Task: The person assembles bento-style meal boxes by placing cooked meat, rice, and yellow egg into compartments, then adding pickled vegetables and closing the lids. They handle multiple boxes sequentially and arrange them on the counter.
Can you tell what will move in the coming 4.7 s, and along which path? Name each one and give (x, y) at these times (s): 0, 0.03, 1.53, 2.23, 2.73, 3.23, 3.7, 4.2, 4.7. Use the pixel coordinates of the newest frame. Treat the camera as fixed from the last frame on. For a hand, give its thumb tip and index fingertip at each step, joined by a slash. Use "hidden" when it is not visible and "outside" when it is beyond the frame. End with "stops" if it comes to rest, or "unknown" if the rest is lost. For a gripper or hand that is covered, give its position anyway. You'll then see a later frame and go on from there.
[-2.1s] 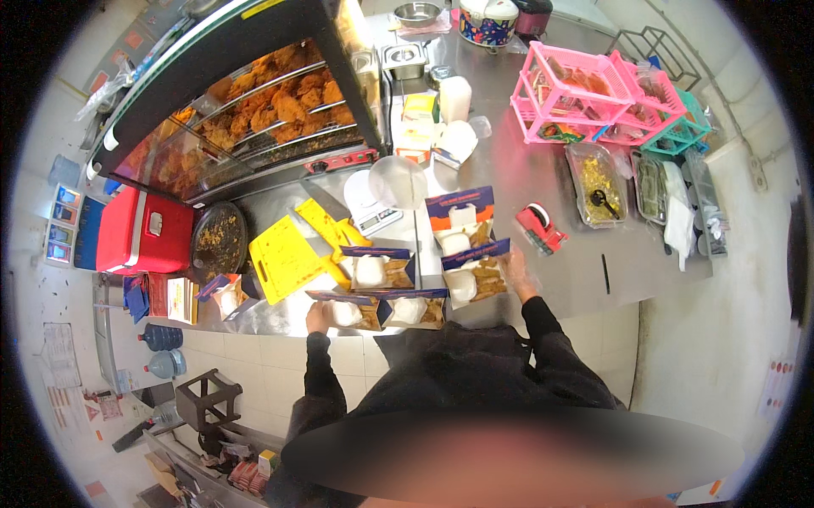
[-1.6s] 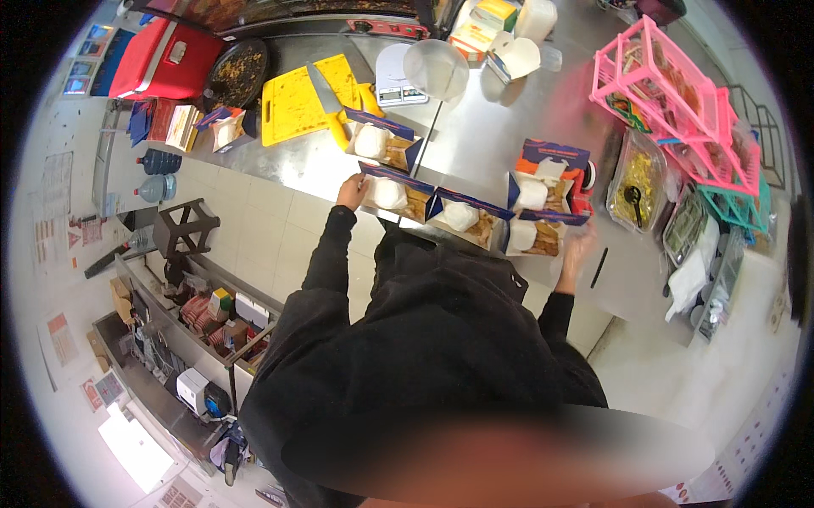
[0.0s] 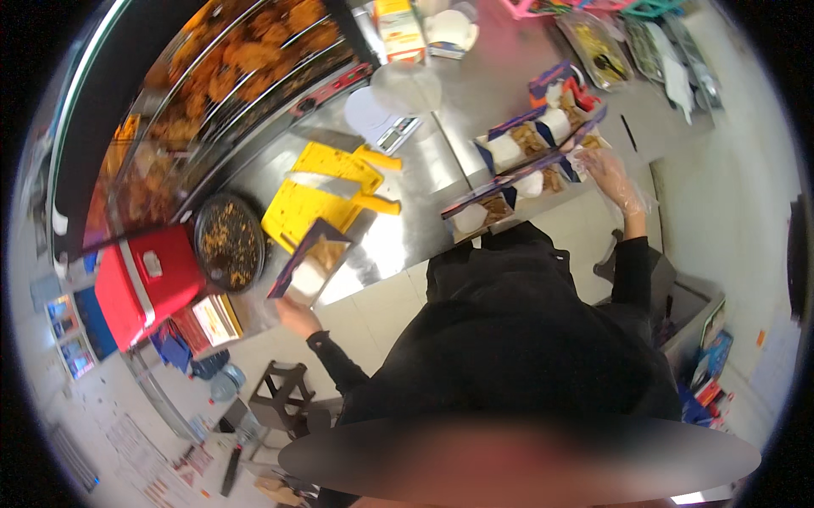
open meal box with rice and chicken: (313, 264) (324, 253) (441, 182) stops
metal tray with egg scraps: (595, 50) (595, 50) (571, 64) (618, 46) (584, 16) outside outside outside outside
small black scoop: (603, 61) (603, 61) (612, 60) hidden hidden outside (550, 49) (554, 59) (548, 56)
left hand: (289, 299)/(281, 292) (294, 286)/(286, 278) (571, 97)/(555, 93) (617, 103)/(593, 83) (602, 83)/(568, 71) (552, 20)/(517, 7) outside outside outside
right hand: (581, 162)/(576, 155) (591, 166)/(586, 159) (625, 81)/(618, 78) unknown

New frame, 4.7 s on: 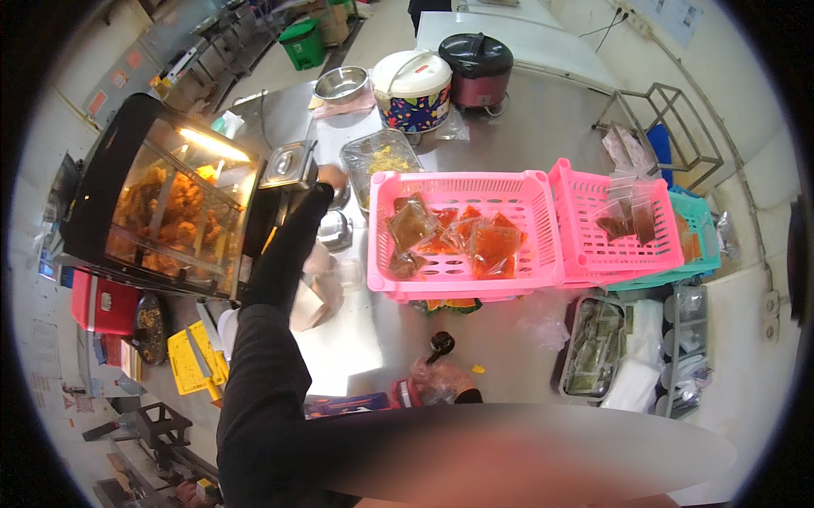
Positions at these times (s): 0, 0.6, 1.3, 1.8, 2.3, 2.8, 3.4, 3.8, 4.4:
metal tray with yellow omelette: outside outside outside outside (359, 14) (284, 206) (539, 395) (525, 356) (535, 357)
small black scoop: (441, 343) (446, 341) (448, 341) (449, 349) (441, 353) (505, 400) (573, 436) (567, 405) (498, 379)
right hand: (434, 365)/(428, 373) (427, 352)/(423, 361) (427, 359)/(422, 362) (431, 357)/(423, 365) (425, 366)/(417, 376) (473, 414)/(455, 420) (554, 430)/(544, 419) (549, 404)/(554, 395) (495, 397)/(513, 374)

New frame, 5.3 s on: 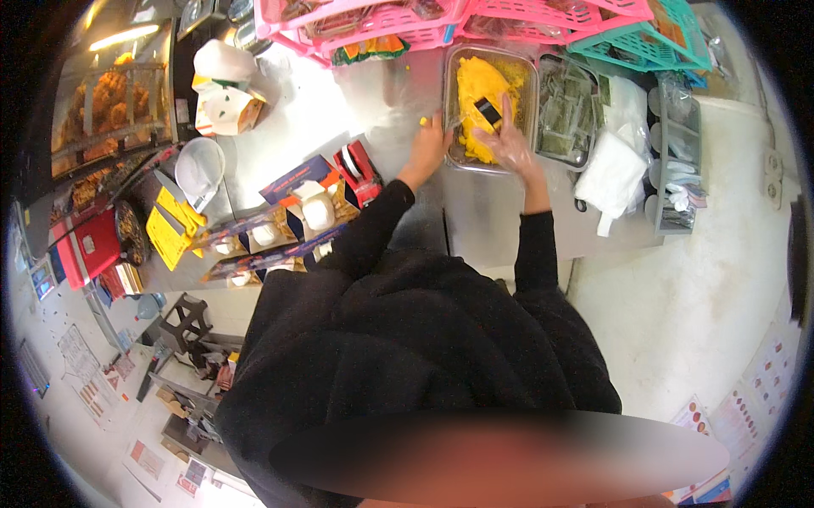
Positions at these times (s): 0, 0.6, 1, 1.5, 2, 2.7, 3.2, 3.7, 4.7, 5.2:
open meal box with rice and chicken: (326, 248) (326, 248) (326, 248) (343, 244) (350, 237) (361, 229) (349, 238) (356, 247) stops
open meal box with orange-lined lid: (314, 204) (314, 204) (314, 204) (314, 204) (314, 204) (314, 204) (314, 204) (321, 196) (325, 188) (317, 180)
small black scoop: (487, 110) (479, 142) (468, 150) (473, 142) (504, 138) (351, 244) (465, 180) (474, 137) (502, 134) (325, 182)
left hand: (452, 135)/(439, 110) (452, 151)/(460, 152) (451, 156)/(457, 150) (331, 273)/(329, 269) (333, 253)/(329, 242) (342, 250)/(338, 235) (326, 247)/(316, 234) (327, 224)/(324, 217) (328, 231)/(328, 214) (327, 218)/(320, 199)
right hand: (473, 134)/(497, 104) (474, 154)/(482, 139) (462, 161)/(475, 143) (465, 150)/(488, 133) (500, 144)/(505, 152) (361, 263)/(365, 236) (454, 195)/(459, 188) (481, 139)/(484, 124) (498, 140)/(499, 144) (328, 194)/(336, 180)

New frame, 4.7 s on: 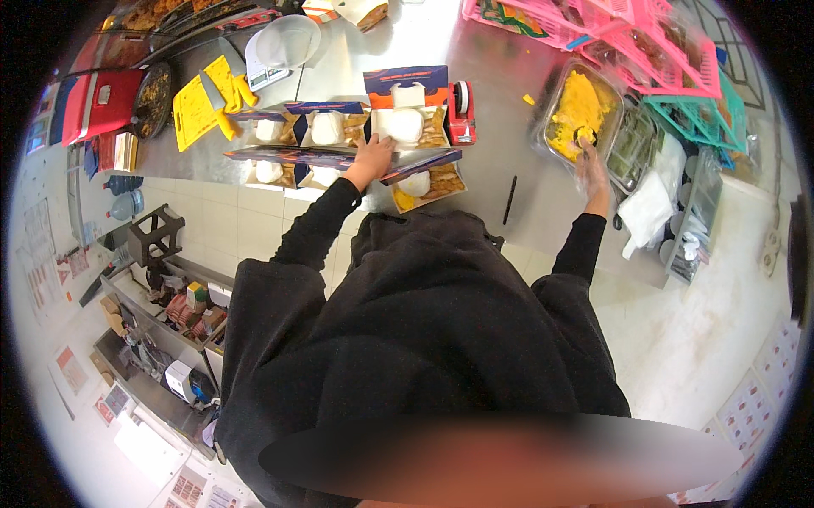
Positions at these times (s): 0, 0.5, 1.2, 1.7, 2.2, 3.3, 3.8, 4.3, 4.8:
open meal box with rice and chicken: (324, 171) (324, 171) (324, 171) (324, 171) (331, 170) (336, 172) (338, 171) stops
small black scoop: (585, 136) (418, 107) (416, 105) (558, 140) (558, 137) (567, 132) (564, 124) (563, 131) (570, 137)
left hand: (386, 161)/(392, 146) (394, 147)/(396, 125) (384, 148)/(385, 140) (377, 139)/(375, 133) (371, 196)/(358, 195) (309, 196)/(304, 183) (314, 178)/(306, 163) stops
right hand: (582, 138)/(578, 144) (419, 117)/(427, 112) (421, 121)/(434, 103) (561, 144)/(568, 140) (561, 145)/(567, 142) (565, 139)/(568, 141) (556, 131)/(566, 131) (559, 135)/(568, 135) (570, 144)/(570, 150)

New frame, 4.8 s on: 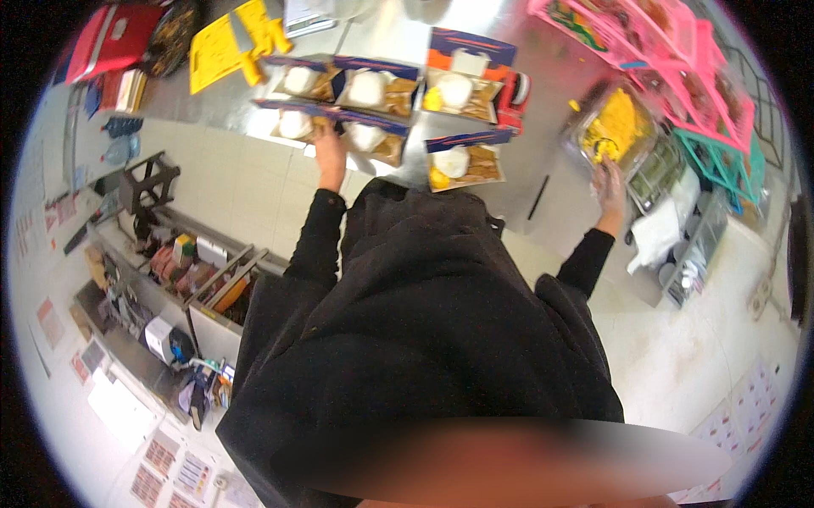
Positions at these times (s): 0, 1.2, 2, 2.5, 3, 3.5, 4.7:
open meal box with rice and chicken: (376, 89) (376, 89) (376, 89) (379, 90) (363, 97) (362, 99) (388, 74)
small black scoop: (605, 150) (361, 134) (436, 135) (580, 137) (577, 139) (587, 142) (327, 119)
left hand: (336, 136)/(330, 121) (342, 133)/(340, 124) (332, 132)/(328, 132) (358, 103)/(354, 102) (340, 104)/(340, 90) (341, 105)/(337, 92) (353, 103)/(354, 101)
right hand: (604, 157)/(603, 163) (369, 154)/(375, 132) (446, 146)/(435, 144) (588, 146)/(590, 135) (579, 138)/(584, 140) (586, 147)/(588, 136) (388, 163)/(361, 127)

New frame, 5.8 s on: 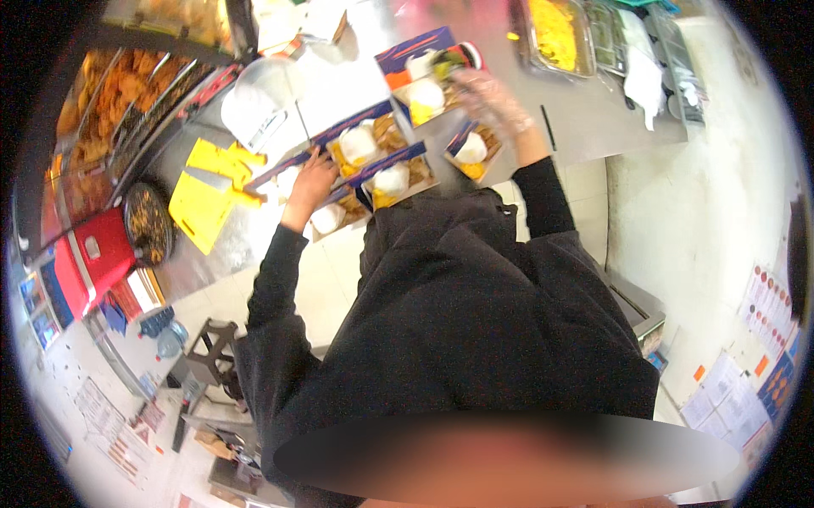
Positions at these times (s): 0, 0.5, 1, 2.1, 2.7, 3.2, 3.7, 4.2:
open meal box with rice and chicken: (334, 213) (343, 201) (345, 198) (333, 206) (330, 213) (332, 210) (325, 210) (325, 210)
small black scoop: (446, 67) (537, 42) (526, 60) (348, 208) (323, 211) (405, 155) (543, 57) (535, 44)
left hand: (330, 178)/(334, 172) (305, 210)/(312, 197) (334, 226)/(339, 216) (321, 222)/(322, 215) (316, 221)/(305, 216) (310, 225)/(303, 214) (295, 241)/(287, 235) (315, 278)/(306, 269)
right hand: (466, 81)/(457, 85) (543, 56)/(544, 41) (528, 60)/(533, 59) (367, 209)/(354, 198) (341, 225)/(333, 204) (421, 160)/(409, 164) (551, 54)/(551, 52) (534, 49)/(536, 45)

